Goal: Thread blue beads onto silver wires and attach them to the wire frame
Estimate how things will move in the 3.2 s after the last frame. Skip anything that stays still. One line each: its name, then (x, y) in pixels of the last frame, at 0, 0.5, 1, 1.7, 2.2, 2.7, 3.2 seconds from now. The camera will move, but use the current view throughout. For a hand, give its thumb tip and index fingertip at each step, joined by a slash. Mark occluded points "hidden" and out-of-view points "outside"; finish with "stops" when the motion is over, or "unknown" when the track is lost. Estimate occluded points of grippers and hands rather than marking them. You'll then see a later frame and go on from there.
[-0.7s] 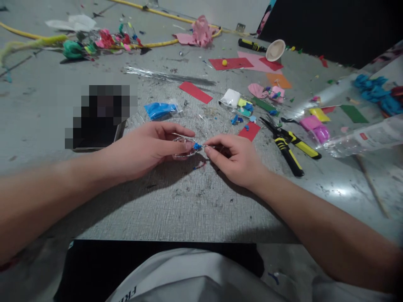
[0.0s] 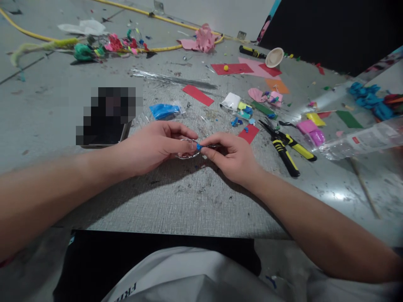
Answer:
silver wire frame with blue bead: (193, 149) (202, 130) (199, 135) stops
clear packet of blue clay: (166, 111) (166, 111) (164, 113) (194, 90) (202, 116) (194, 103) (202, 97)
left hand: (200, 149)/(197, 140) (189, 123)/(187, 119) (173, 121)/(174, 117) (194, 111)/(190, 114) (198, 126)/(197, 130) (89, 118)/(84, 117) (108, 127)/(98, 126)
right hand: (199, 150)/(197, 149) (215, 134)/(211, 138) (214, 134)/(214, 137) (199, 84)/(197, 95) (201, 113)/(205, 111) (210, 99)/(220, 98) (220, 96)/(224, 94)

